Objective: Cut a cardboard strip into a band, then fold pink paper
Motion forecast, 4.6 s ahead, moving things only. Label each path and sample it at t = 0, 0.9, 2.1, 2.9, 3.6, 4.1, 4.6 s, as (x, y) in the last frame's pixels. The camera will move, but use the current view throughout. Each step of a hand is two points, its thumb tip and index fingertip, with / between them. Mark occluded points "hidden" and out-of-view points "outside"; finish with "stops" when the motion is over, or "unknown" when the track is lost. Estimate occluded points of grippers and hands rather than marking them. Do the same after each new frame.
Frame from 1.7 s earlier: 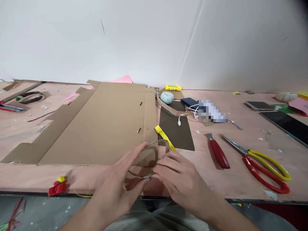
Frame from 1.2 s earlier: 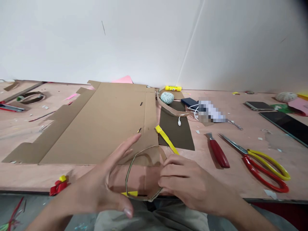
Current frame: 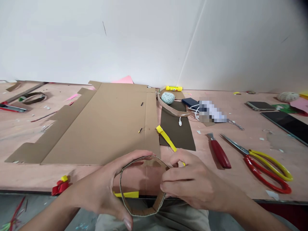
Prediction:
curved cardboard strip: (142, 185) (144, 184) (142, 185) (142, 183) (148, 159) (155, 163) (152, 159)
left hand: outside/(147, 154) (129, 228)/(146, 150) (124, 226)/(143, 147) (138, 223)/(143, 151) (140, 185)/(155, 181) (131, 183)/(150, 182) (133, 182)/(150, 179)
right hand: (168, 181)/(166, 197) (167, 188)/(168, 199) (164, 191)/(166, 201) (164, 189)/(165, 198) (165, 177)/(157, 184) (170, 175)/(168, 176) (162, 172)/(162, 169)

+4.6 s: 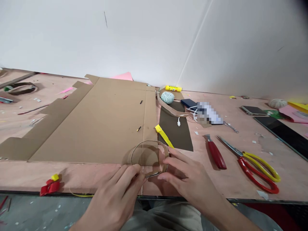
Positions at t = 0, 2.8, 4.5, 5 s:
curved cardboard strip: (150, 158) (189, 137) stops
large flat cardboard sheet: (98, 122) (98, 122) (74, 42) (56, 68)
white tape roll: hidden hidden (140, 86) (147, 92)
left hand: (131, 182)/(148, 179) (20, 161)/(37, 152) outside outside/(12, 66)

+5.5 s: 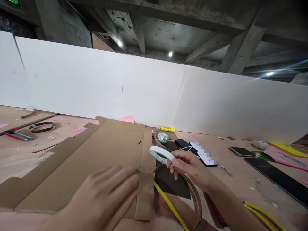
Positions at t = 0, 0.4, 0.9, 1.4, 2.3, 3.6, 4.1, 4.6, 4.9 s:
large flat cardboard sheet: (104, 146) (106, 162) stops
white tape roll: (162, 155) (165, 163) (163, 170) (159, 167) (160, 172) (155, 168) (154, 170) stops
right hand: (171, 160)/(169, 169) (173, 172)/(168, 176) (174, 187)/(165, 185) (168, 183)/(159, 183) (170, 181)/(163, 182) (185, 156)/(178, 150) (199, 151)/(201, 148) (197, 149)/(199, 146) (198, 151)/(201, 148)

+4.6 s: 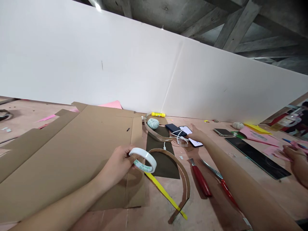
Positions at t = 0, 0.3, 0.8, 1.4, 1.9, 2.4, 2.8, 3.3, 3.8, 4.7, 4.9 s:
white tape roll: (142, 160) (142, 159) (141, 158) (142, 158) (142, 159) (142, 160) (141, 162) (142, 162) (141, 162) (152, 153) (151, 152)
left hand: (141, 154)/(139, 162) (144, 152)/(139, 161) (143, 148)/(139, 156) (139, 146)/(138, 154) (139, 149)/(136, 160) (140, 151)/(138, 159) (141, 149)/(137, 160) (142, 149)/(137, 161) (142, 148)/(140, 160) (147, 155)/(148, 160) (146, 155)/(147, 161)
right hand: (185, 132)/(187, 129) (186, 134)/(189, 131) (184, 127)/(185, 124) (149, 168)/(145, 170) (155, 173)/(150, 171) (149, 175)/(147, 173) (152, 176)/(147, 175) (155, 177)/(149, 175) (150, 177)/(143, 175) (149, 165)/(150, 170) (149, 163)/(153, 171)

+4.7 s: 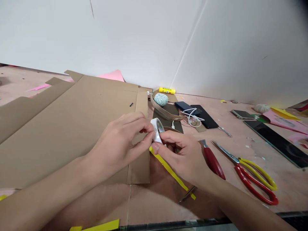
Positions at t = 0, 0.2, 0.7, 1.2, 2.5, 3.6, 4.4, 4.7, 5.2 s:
white tape roll: (157, 130) (156, 129) (156, 131) (154, 135) (160, 129) (160, 127) (162, 123) (163, 124) (166, 127)
small white piece of tape: hidden hidden hidden hidden (155, 135) (154, 134) (146, 123) (157, 131) (194, 143)
left hand: (151, 132)/(152, 138) (151, 132)/(151, 140) (153, 131)/(154, 138) (151, 130)/(151, 135) (158, 135)/(155, 138) (148, 136)/(151, 139) (150, 122)/(145, 129) (162, 133)/(159, 136) (200, 147)/(195, 150)
right hand: (153, 144)/(154, 150) (153, 142)/(158, 151) (152, 142)/(158, 153) (156, 138)/(161, 152) (159, 138)/(162, 149) (159, 137)/(163, 148) (162, 130)/(162, 138) (163, 130)/(160, 130) (197, 144)/(196, 159)

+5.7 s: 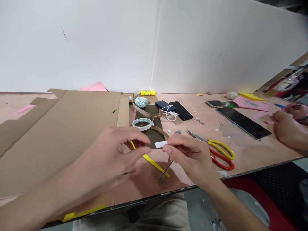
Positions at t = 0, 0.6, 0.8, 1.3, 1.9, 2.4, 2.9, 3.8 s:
curved cardboard strip: (165, 135) (165, 135) (165, 135) (165, 135) (166, 140) (162, 146) (160, 148) (160, 148)
small white piece of tape: (161, 144) (149, 125) (95, 97) outside (135, 178) (132, 180) (138, 193) (139, 198)
left hand: (150, 144)/(149, 149) (139, 123)/(141, 131) (92, 102)/(90, 110) outside (134, 181)/(134, 191) (131, 174)/(126, 192) (137, 181)/(132, 203) (128, 195)/(141, 193)
right hand: (164, 146)/(164, 151) (162, 144)/(159, 132) (103, 191)/(94, 203) outside (169, 172)/(163, 177) (155, 181)/(146, 183) (152, 189)/(139, 196) (143, 199)/(141, 191)

